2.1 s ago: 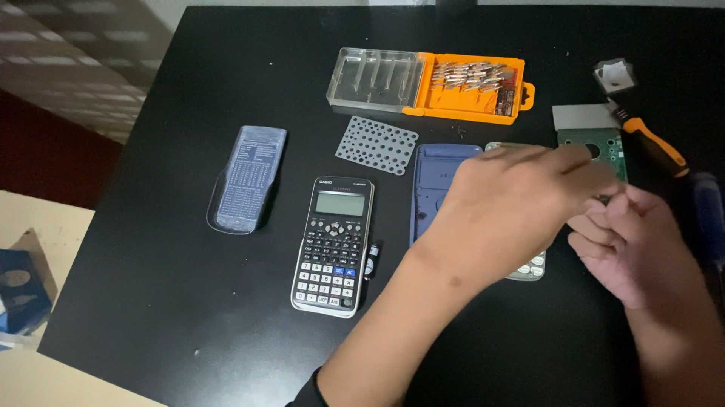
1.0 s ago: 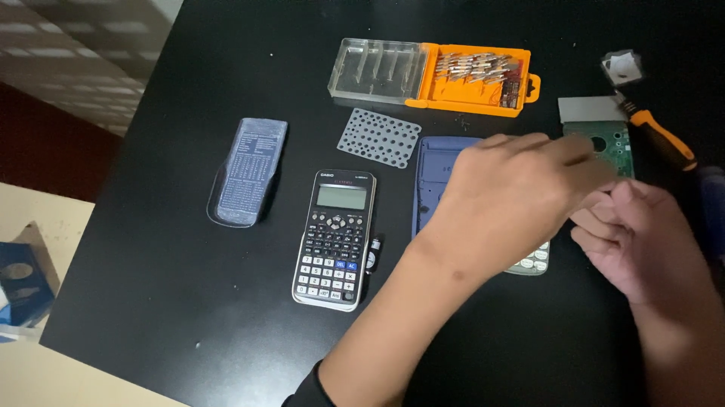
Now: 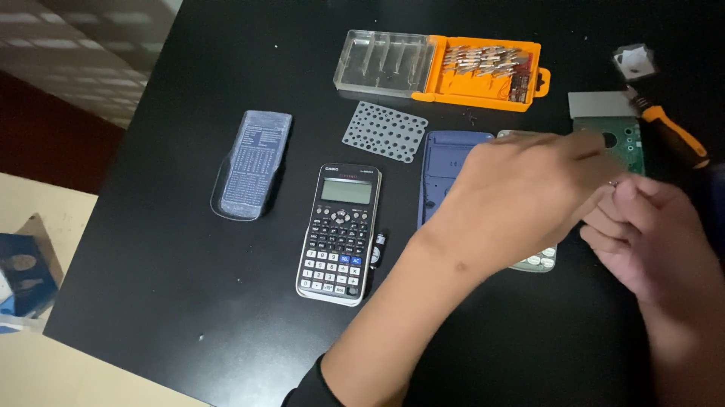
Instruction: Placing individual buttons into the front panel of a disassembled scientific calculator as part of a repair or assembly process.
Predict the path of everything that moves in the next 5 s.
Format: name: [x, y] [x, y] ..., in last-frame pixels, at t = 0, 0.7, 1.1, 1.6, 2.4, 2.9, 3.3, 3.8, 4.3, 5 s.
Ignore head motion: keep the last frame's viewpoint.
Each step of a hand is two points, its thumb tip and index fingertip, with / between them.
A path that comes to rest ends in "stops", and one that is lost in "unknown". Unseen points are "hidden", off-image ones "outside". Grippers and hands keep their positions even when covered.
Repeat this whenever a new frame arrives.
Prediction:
small black calculator button: hidden hidden hidden hidden hidden hidden [596, 177] [584, 177] [581, 178] [574, 183]
small black calculator button: [612, 183] [580, 180] [594, 182] hidden hidden hidden hidden hidden hidden hidden
left hand: [593, 173]/[594, 181] [598, 180]/[590, 180] [608, 181]/[584, 183] [549, 218]/[544, 208] [527, 204]/[537, 205] [487, 156]/[485, 162] [439, 194]/[443, 187] [457, 199]/[459, 192] [458, 199]/[457, 196] [457, 199]/[460, 203]
right hand: [607, 185]/[621, 211] [586, 188]/[580, 198] [594, 191]/[579, 197] [654, 156]/[636, 173] [656, 168]/[629, 152] [604, 181]/[589, 159] [601, 181]/[584, 184] [582, 194]/[572, 167] [577, 195]/[563, 171] [571, 201]/[556, 179]

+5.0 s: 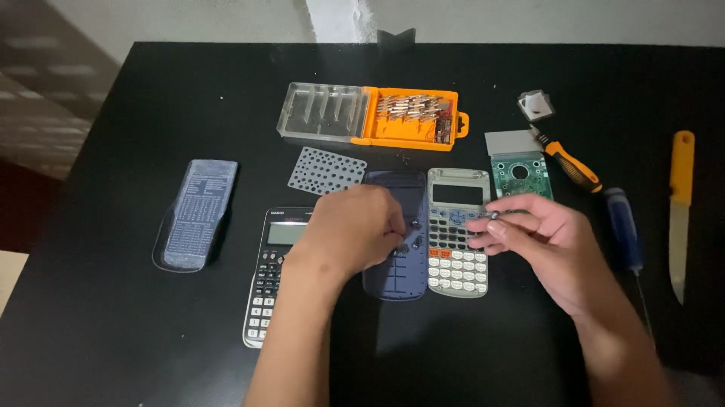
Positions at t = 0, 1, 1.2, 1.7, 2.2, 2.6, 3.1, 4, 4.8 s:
small black calculator button: [494, 215] [490, 220] [487, 217] [437, 204] [416, 207] [417, 209] hidden hidden hidden
left hand: [396, 236]/[400, 239] [403, 219]/[407, 218] [396, 217]/[406, 214] [401, 219]/[403, 220] [391, 208]/[396, 207] [397, 204]/[401, 208] [379, 225]/[384, 217] [382, 228]/[390, 220] [377, 218]/[389, 220]
right hand: [494, 231]/[481, 211] [490, 235]/[481, 213] [490, 232]/[480, 206] [446, 213]/[439, 201] [427, 210]/[419, 204] [435, 214]/[432, 204] [419, 233]/[416, 224] [419, 236]/[414, 227] [424, 230]/[415, 226]

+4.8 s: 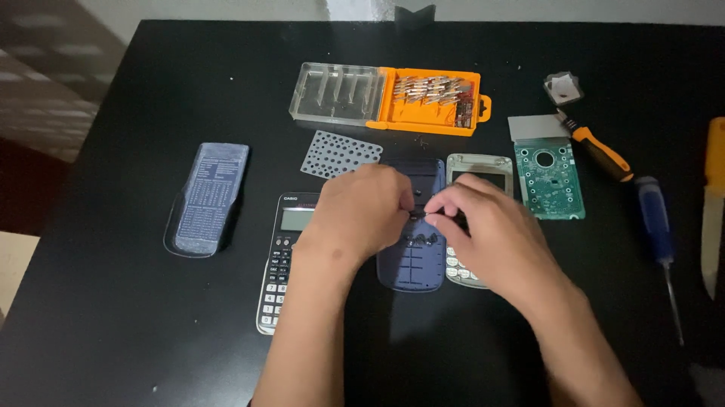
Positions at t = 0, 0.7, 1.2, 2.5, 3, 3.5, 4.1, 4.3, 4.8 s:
small black calculator button: [421, 214] [513, 219] [530, 213] [523, 202] [522, 203] [528, 196] [529, 195] [529, 195] [525, 200]
left hand: [392, 207]/[404, 209] [395, 206]/[414, 207] [417, 216]/[422, 204] [462, 225]/[483, 227] [458, 222]/[478, 229] [453, 224]/[481, 226] [452, 225]/[480, 227] [454, 223]/[479, 225] [449, 230]/[480, 229]
right hand: [441, 220]/[432, 216] [521, 238]/[514, 213] [528, 222]/[526, 206] [527, 207]/[525, 197] [523, 210]/[526, 195] [530, 205]/[529, 187] [530, 203]/[529, 187] [530, 204]/[528, 191] [523, 208]/[520, 195]

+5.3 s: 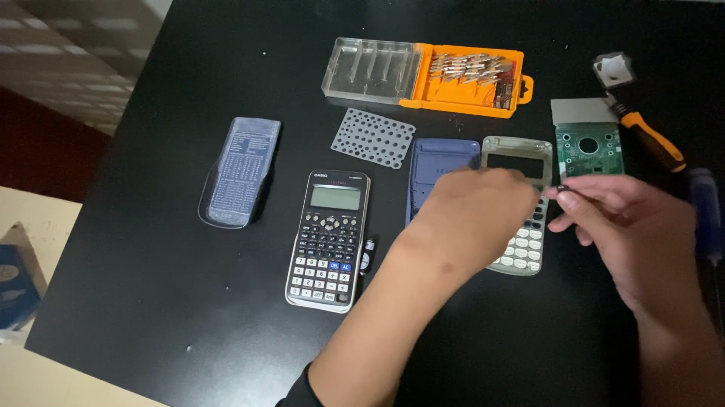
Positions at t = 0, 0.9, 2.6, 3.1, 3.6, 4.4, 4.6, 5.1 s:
small black calculator button: [562, 188] [557, 193] hidden hidden [553, 197] [553, 196] [552, 198] [530, 201]
left hand: [490, 211]/[513, 215] [435, 197]/[450, 196] unknown
right hand: [561, 194]/[562, 177] [556, 203]/[560, 183] [554, 204]/[555, 190] [563, 205]/[559, 200] [554, 207]/[555, 193] [557, 209]/[556, 188] [554, 209]/[553, 188] [531, 215]/[535, 199]

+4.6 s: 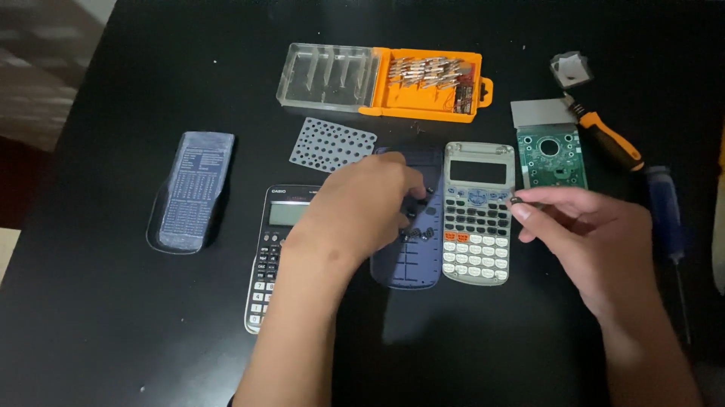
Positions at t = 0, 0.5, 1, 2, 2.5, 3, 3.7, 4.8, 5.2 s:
small black calculator button: [515, 200] [493, 205] hidden hidden hidden hidden [499, 201] [523, 202] [501, 208]
small black calculator button: hidden hidden hidden hidden hidden hidden hidden [473, 183] [453, 186]
left hand: [400, 223]/[420, 193] [398, 217]/[407, 208] [388, 199]/[410, 193] [395, 203]/[408, 195] [396, 208]/[412, 213] [405, 209]/[417, 210] [439, 204]/[456, 208] [474, 195]/[493, 186] [447, 183]/[460, 195]
right hand: [518, 212]/[516, 190] [495, 219]/[499, 203] [439, 253]/[441, 239] [449, 239]/[458, 229] [482, 219]/[487, 208] [535, 192]/[539, 187] [502, 211]/[506, 192] [527, 216]/[519, 191] [507, 218]/[502, 202]

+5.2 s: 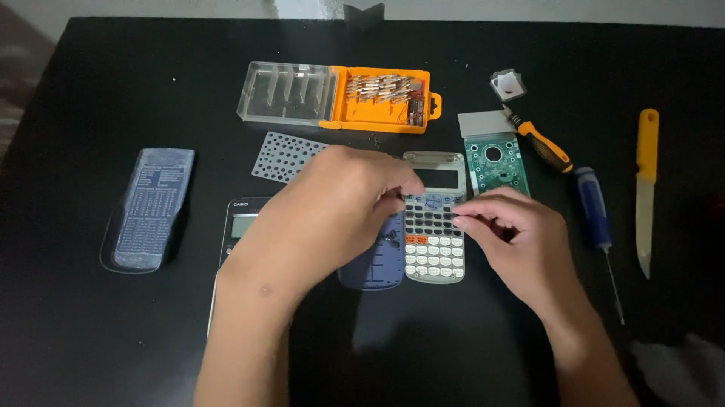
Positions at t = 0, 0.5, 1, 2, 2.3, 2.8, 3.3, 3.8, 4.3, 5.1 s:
small black calculator button: [453, 215] hidden hidden hidden [471, 198] [484, 200] hidden hidden hidden hidden
small black calculator button: [402, 197] hidden hidden hidden [459, 232] [465, 226] hidden hidden hidden hidden
left hand: [396, 194]/[409, 205] [454, 273]/[493, 271] [538, 296]/[540, 279] [416, 227]/[460, 212] [422, 224]/[484, 202] [422, 224]/[494, 201] [357, 230]/[381, 201] [365, 256]/[378, 232] [386, 245]/[391, 234] [390, 233]/[391, 224]
right hand: [459, 224]/[453, 209] [467, 237]/[454, 219] [455, 236]/[449, 222] [469, 219]/[464, 201] [468, 240]/[457, 213] [470, 234]/[467, 209] [468, 242]/[466, 220] [466, 243]/[464, 219] [471, 235]/[468, 214] [465, 236]/[469, 213]

